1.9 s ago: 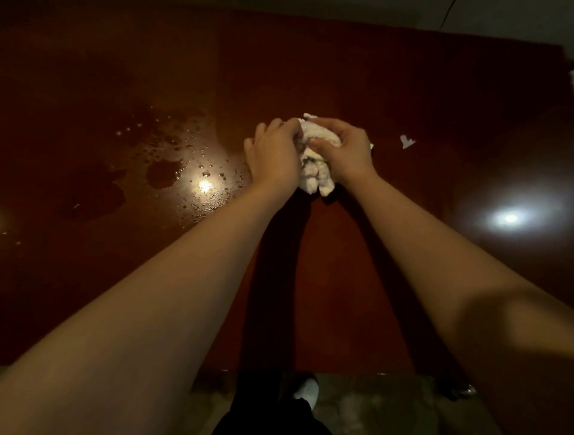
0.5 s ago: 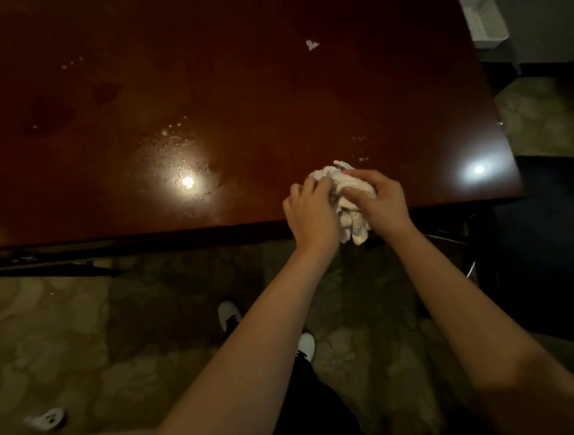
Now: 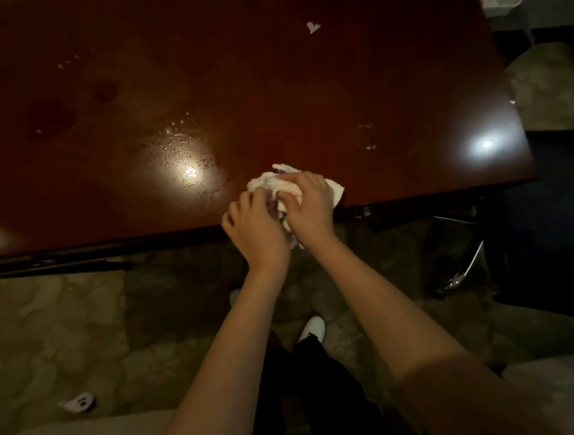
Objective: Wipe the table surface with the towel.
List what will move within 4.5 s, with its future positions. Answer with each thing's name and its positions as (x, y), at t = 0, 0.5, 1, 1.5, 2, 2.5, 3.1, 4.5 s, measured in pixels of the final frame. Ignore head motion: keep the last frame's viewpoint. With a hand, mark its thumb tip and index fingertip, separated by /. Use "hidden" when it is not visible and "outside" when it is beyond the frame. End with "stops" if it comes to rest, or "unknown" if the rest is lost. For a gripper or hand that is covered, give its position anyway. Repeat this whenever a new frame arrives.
white towel: (287, 194) (346, 184) (318, 187) (221, 216) (197, 143) (188, 109) (184, 179) (167, 84)
left hand: (267, 201)/(269, 198) (332, 194)/(332, 185) (306, 193)/(308, 190) (206, 225)/(209, 220) (180, 148)/(180, 141) (163, 104)/(171, 102) (157, 148)/(166, 163) (133, 48)/(147, 67)
right hand: (280, 189)/(278, 176) (342, 180)/(336, 163) (316, 180)/(312, 167) (217, 209)/(212, 200) (189, 131)/(189, 124) (181, 93)/(183, 86) (171, 154)/(184, 155) (155, 51)/(156, 56)

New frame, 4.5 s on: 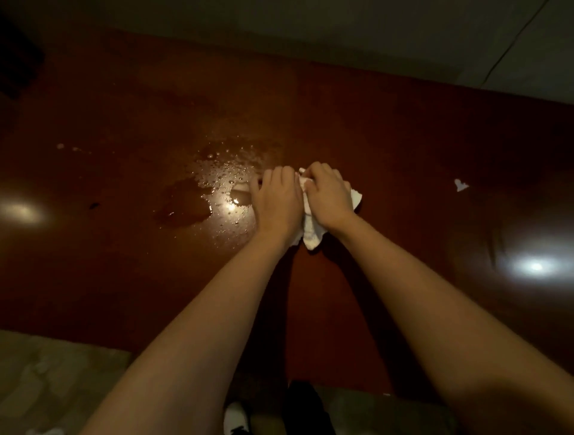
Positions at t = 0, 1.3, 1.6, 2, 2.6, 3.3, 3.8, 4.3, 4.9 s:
white towel: (308, 206) (219, 336) (207, 388) (192, 301) (185, 337) (240, 209) (255, 148) (247, 229) (264, 125)
left hand: (296, 176)/(292, 183) (185, 299)/(207, 306) (180, 332)/(197, 347) (157, 248)/(173, 268) (156, 287)/(174, 302) (220, 158)/(228, 181) (236, 98)/(238, 122) (237, 181)/(238, 199) (250, 80)/(252, 104)
right hand: (308, 176)/(304, 176) (221, 280)/(220, 312) (222, 326)/(211, 365) (203, 235)/(193, 277) (198, 274)/(190, 308) (257, 153)/(248, 180) (268, 90)/(258, 121) (270, 175)/(261, 203) (279, 72)/(269, 105)

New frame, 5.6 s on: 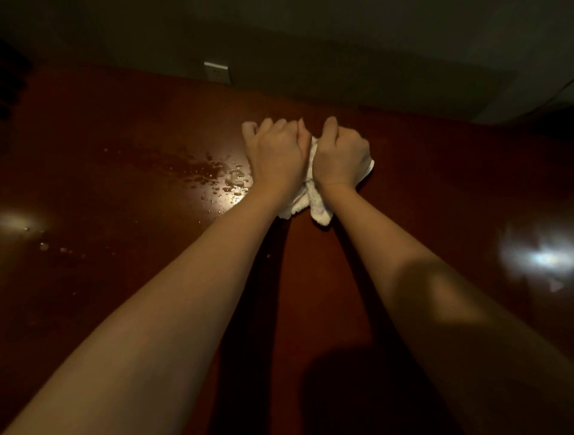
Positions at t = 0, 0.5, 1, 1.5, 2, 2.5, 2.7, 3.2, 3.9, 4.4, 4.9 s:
white towel: (309, 178) (312, 229) (316, 115) (308, 143) (292, 205) (264, 123) (253, 101) (236, 143) (195, 216) (205, 107) (191, 131)
left hand: (294, 120)/(293, 147) (295, 173)/(295, 199) (301, 46)/(302, 75) (290, 83)/(291, 116) (277, 144)/(279, 175) (244, 56)/(252, 89) (230, 31)/(241, 65) (216, 81)/(226, 112) (181, 154)/(188, 183) (184, 37)/(196, 69) (161, 67)/(178, 99)
right hand: (333, 115)/(318, 150) (337, 168)/(323, 203) (342, 41)/(325, 77) (338, 78)/(319, 111) (322, 146)/(307, 179) (287, 56)/(274, 90) (275, 28)/(263, 62) (262, 82)/(249, 114) (222, 159)/(211, 191) (226, 41)/(216, 73) (211, 66)/(199, 98)

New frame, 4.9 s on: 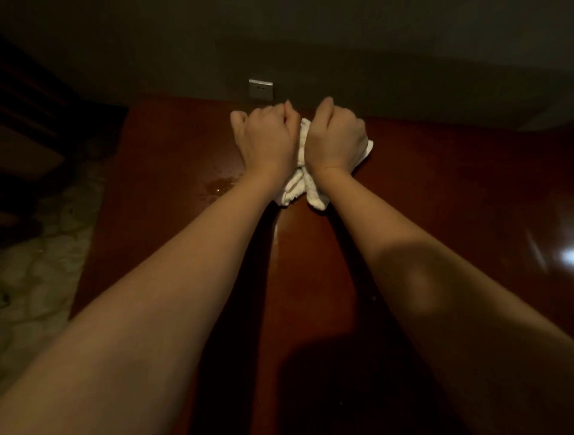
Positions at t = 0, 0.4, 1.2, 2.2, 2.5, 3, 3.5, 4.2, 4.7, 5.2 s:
white towel: (302, 165) (282, 278) (256, 148) (199, 287) (194, 296) (195, 160) (189, 134) (134, 272) (142, 141) (133, 157)
left hand: (281, 102)/(285, 131) (259, 216)/(267, 243) (232, 79)/(242, 108) (173, 229)/(185, 252) (171, 230)/(183, 255) (160, 100)/(177, 128) (154, 74)/(168, 103) (106, 204)/(125, 229) (92, 79)/(120, 107) (84, 101)/(113, 129)
right hand: (333, 98)/(313, 130) (311, 214)/(297, 247) (270, 71)/(264, 103) (209, 222)/(214, 246) (208, 220)/(205, 260) (202, 84)/(203, 122) (193, 53)/(199, 85) (145, 194)/(146, 225) (138, 64)/(152, 93) (126, 82)/(139, 115)

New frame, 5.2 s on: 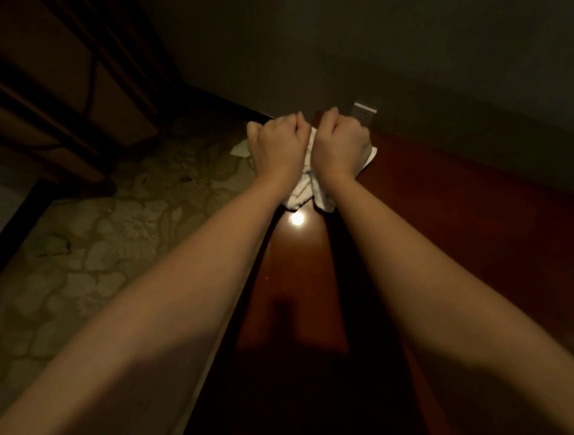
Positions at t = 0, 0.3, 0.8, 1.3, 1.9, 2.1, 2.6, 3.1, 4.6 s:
white towel: (308, 170) (273, 276) (285, 225) (291, 203) (211, 411) (206, 423) (256, 291) (243, 340) (214, 432)
left hand: (293, 114)/(295, 140) (257, 218)/(260, 240) (264, 167)/(272, 191) (269, 146)/(272, 164) (185, 351)/(196, 363) (184, 356)/(194, 368) (227, 235)/(236, 243) (211, 293)/(222, 301) (163, 384)/(182, 372)
right hand: (338, 106)/(324, 134) (298, 213)/(284, 241) (302, 159)/(299, 198) (311, 137)/(304, 175) (228, 356)/(220, 388) (220, 364)/(213, 406) (261, 227)/(262, 267) (252, 278)/(250, 319) (192, 363)/(201, 398)

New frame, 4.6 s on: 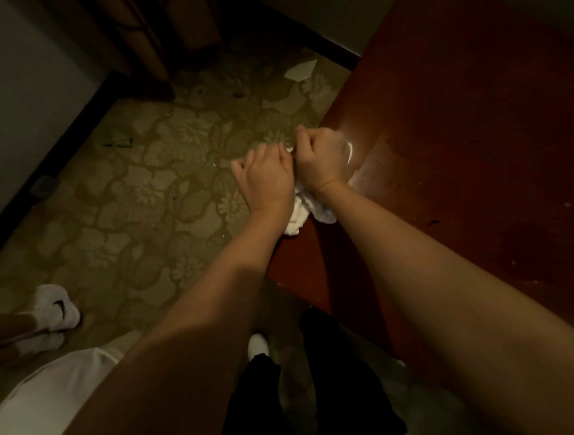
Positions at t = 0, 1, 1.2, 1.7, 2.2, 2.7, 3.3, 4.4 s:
white towel: (301, 196) (311, 290) (323, 238) (380, 113) (393, 175) (401, 172) (442, 109) (408, 273)
left hand: (275, 143)/(276, 161) (292, 236)/(292, 251) (302, 184)/(301, 204) (366, 56)/(356, 87) (385, 123)/(374, 148) (404, 115)/(389, 146) (450, 46)/(433, 75) (428, 216)/(407, 236)
right hand: (300, 126)/(301, 158) (321, 232)/(314, 258) (332, 171)/(333, 207) (389, 44)/(390, 77) (418, 111)/(410, 143) (437, 114)/(423, 145) (483, 41)/(467, 72) (455, 219)/(430, 243)

